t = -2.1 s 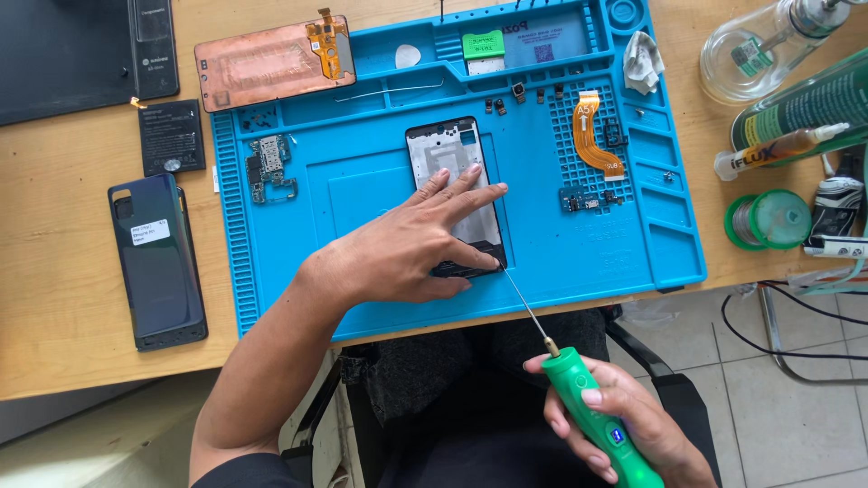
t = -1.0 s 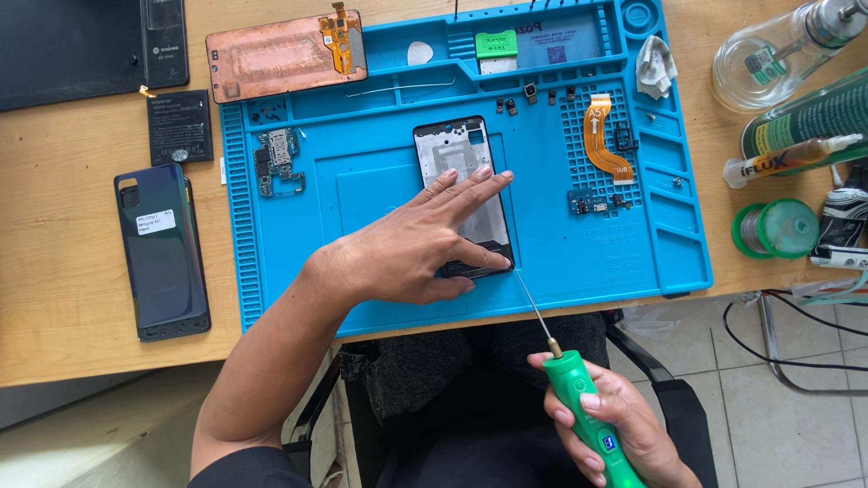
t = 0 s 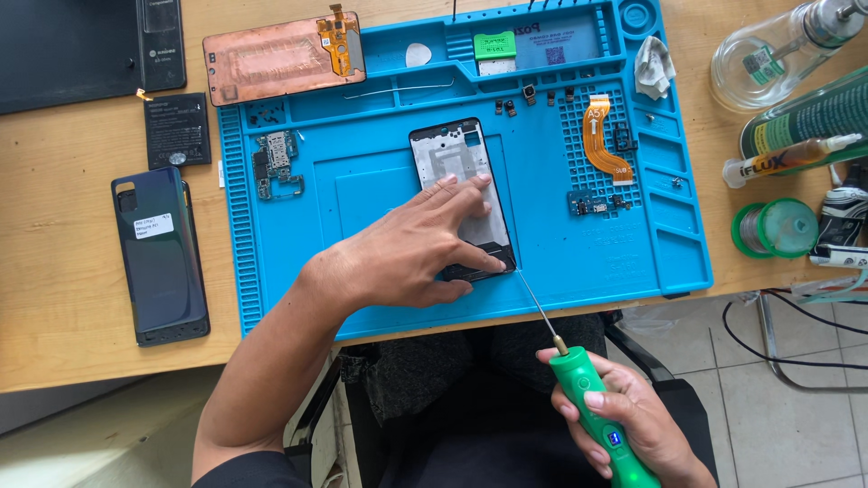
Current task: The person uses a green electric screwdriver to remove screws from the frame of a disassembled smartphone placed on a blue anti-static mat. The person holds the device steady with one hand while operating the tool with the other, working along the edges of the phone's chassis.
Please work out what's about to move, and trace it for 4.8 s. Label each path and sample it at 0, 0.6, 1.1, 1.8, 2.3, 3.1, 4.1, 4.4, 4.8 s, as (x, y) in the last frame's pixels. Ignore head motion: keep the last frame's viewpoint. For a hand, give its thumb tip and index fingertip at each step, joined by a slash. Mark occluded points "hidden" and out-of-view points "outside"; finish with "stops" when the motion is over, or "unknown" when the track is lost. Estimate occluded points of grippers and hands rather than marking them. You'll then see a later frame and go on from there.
green electric screwdriver: (591, 405) (593, 400) (593, 394) (591, 393) (591, 392) (591, 389) stops
right hand: (582, 394)/(540, 357) (583, 390)/(545, 351) (581, 382)/(547, 347) (580, 383)/(546, 346) (579, 381)/(545, 345) stops

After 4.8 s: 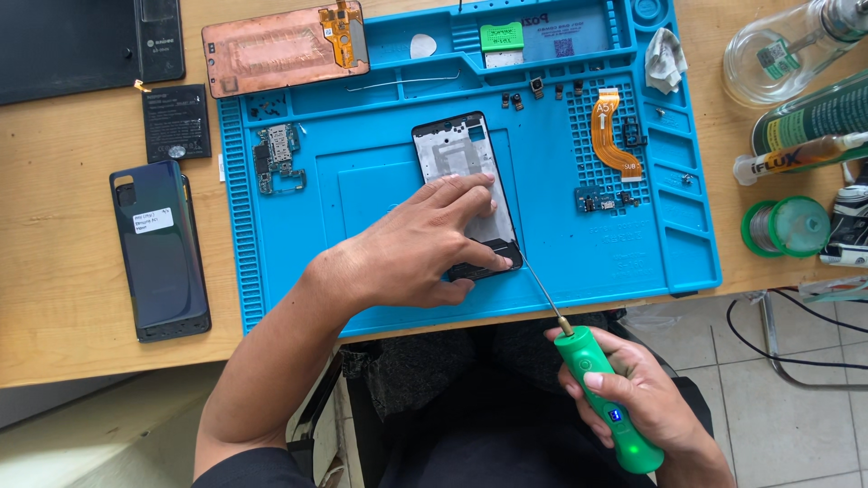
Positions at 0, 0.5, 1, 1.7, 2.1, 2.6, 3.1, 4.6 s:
green electric screwdriver: (593, 384) (592, 383) (587, 374) (583, 372) (579, 372) (580, 374) (594, 389) (574, 389)
left hand: (472, 291)/(513, 263) (472, 290)/(513, 264) (492, 250)/(503, 226) (498, 247)/(500, 245) (499, 245)/(487, 240) (505, 232)/(491, 226) (338, 109)/(339, 116) (485, 264)/(473, 229)
right hand: (582, 376)/(550, 337) (580, 374)/(547, 336) (573, 377)/(547, 327) (564, 376)/(545, 328) (556, 375)/(540, 328) (557, 377)/(539, 328) (577, 390)/(550, 338) (561, 384)/(528, 340)

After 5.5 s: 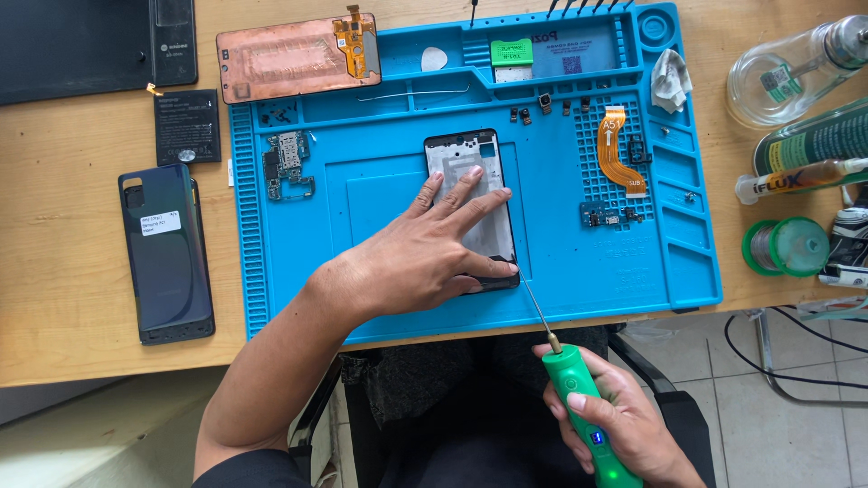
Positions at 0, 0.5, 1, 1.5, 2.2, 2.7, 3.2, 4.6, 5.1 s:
right hand: (566, 393)/(535, 351) (565, 390)/(537, 347) (566, 391)/(538, 345) (566, 388)/(539, 343) (569, 385)/(539, 343) (569, 383)/(540, 342) (569, 382)/(540, 341) (571, 377)/(548, 345) (573, 379)/(595, 355)

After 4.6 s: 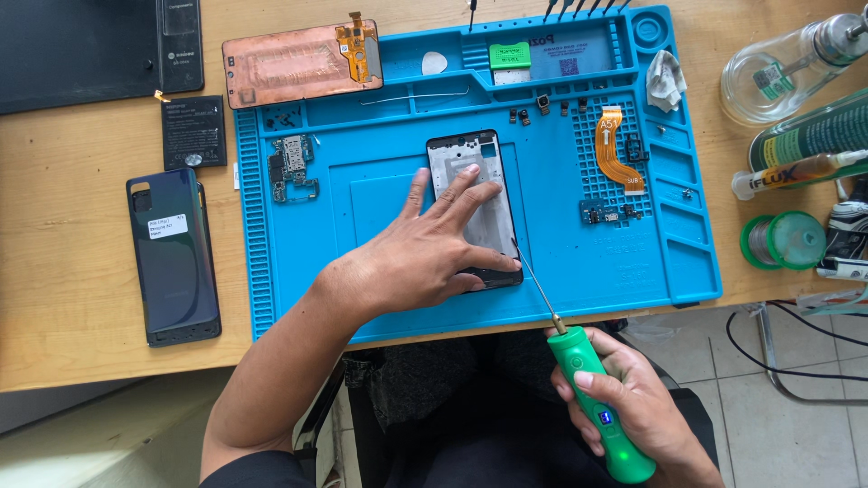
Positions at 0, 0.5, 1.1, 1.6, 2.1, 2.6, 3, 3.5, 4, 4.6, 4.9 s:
green electric screwdriver: (586, 385) (588, 385) (586, 384) (584, 380) (584, 378) (590, 374) (593, 370) (593, 367) (594, 363) stops
right hand: (574, 373)/(550, 343) (576, 374)/(597, 351) (574, 375)/(581, 357) (573, 371)/(579, 354) (574, 369)/(582, 351) (583, 363)/(590, 343) (587, 359)/(592, 338) (588, 354)/(593, 334) (589, 351)/(594, 331) stops

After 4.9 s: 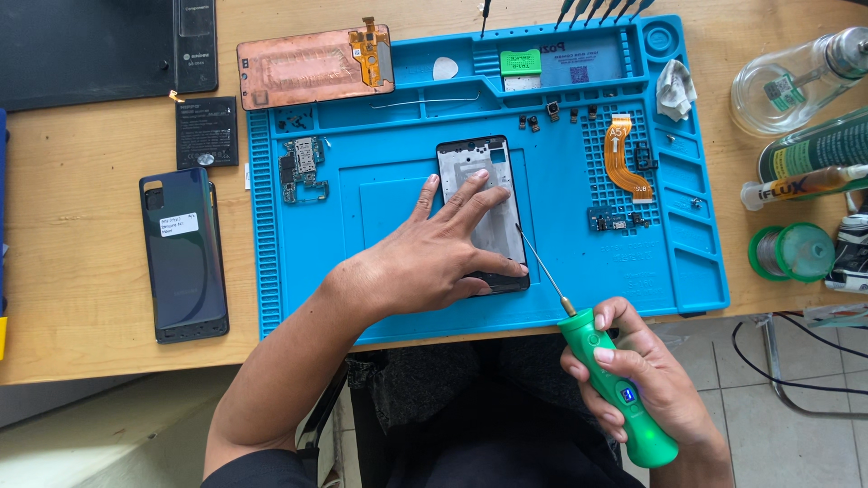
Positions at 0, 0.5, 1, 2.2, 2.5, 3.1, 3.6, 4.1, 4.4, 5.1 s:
green electric screwdriver: (602, 366) (603, 363) (603, 359) (597, 365) (595, 381) (601, 406) (597, 401) stops
smartphone chassis frame: (483, 216) (482, 216) (482, 216) (486, 216) (486, 239) (490, 249) stops
left hand: (484, 290)/(527, 273) (484, 289)/(528, 274) (484, 291)/(526, 274) (513, 256)/(505, 147) (506, 289)/(512, 170) (515, 297)/(499, 178) (512, 300)/(502, 181) (511, 299)/(492, 171) (510, 293)/(472, 161) (509, 290)/(473, 163)
right hand: (598, 353)/(602, 333) (598, 350)/(601, 330) (598, 346)/(602, 326) (592, 351)/(595, 331) (590, 371)/(597, 350) (593, 393)/(598, 375) (589, 388)/(595, 369) (591, 386)/(596, 367) (592, 386)/(597, 367) (588, 383)/(591, 348)

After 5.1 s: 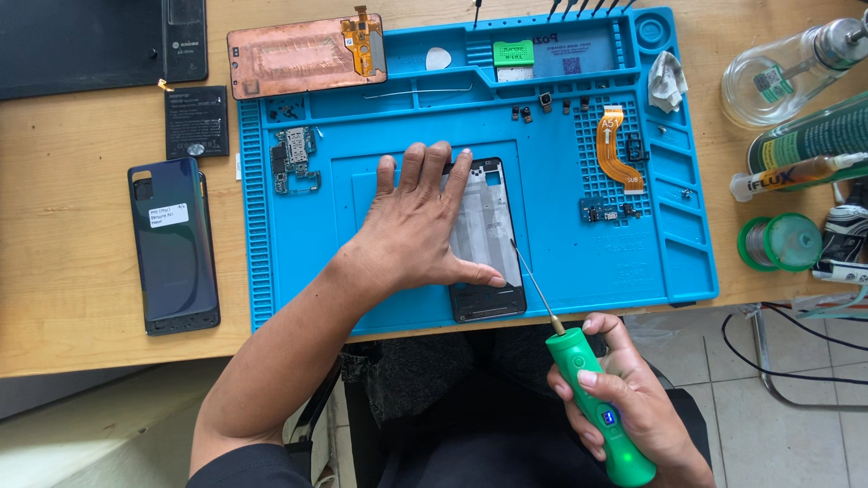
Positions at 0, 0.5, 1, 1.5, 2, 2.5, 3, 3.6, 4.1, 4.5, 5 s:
green electric screwdriver: (586, 385) (589, 382) (589, 378) (589, 377) (586, 381) (600, 384) (619, 414) (594, 403) stops
smartphone chassis frame: (481, 239) (482, 239) (481, 239) (483, 239) (484, 239) (485, 234) (491, 261) stops
left hand: (501, 280)/(465, 153) (501, 281)/(465, 154) (502, 279)/(466, 154) (499, 285)/(465, 156) (502, 292)/(468, 161) (513, 267)/(482, 143) (529, 290)/(496, 178) (508, 291)/(479, 194) stops
right hand: (579, 372)/(581, 337) (581, 368)/(585, 337) (582, 366)/(586, 333) (581, 364)/(585, 332) (579, 368)/(584, 338) (599, 376)/(601, 341) (622, 411)/(612, 370) (586, 391)/(542, 353) (580, 387)/(544, 350) stops

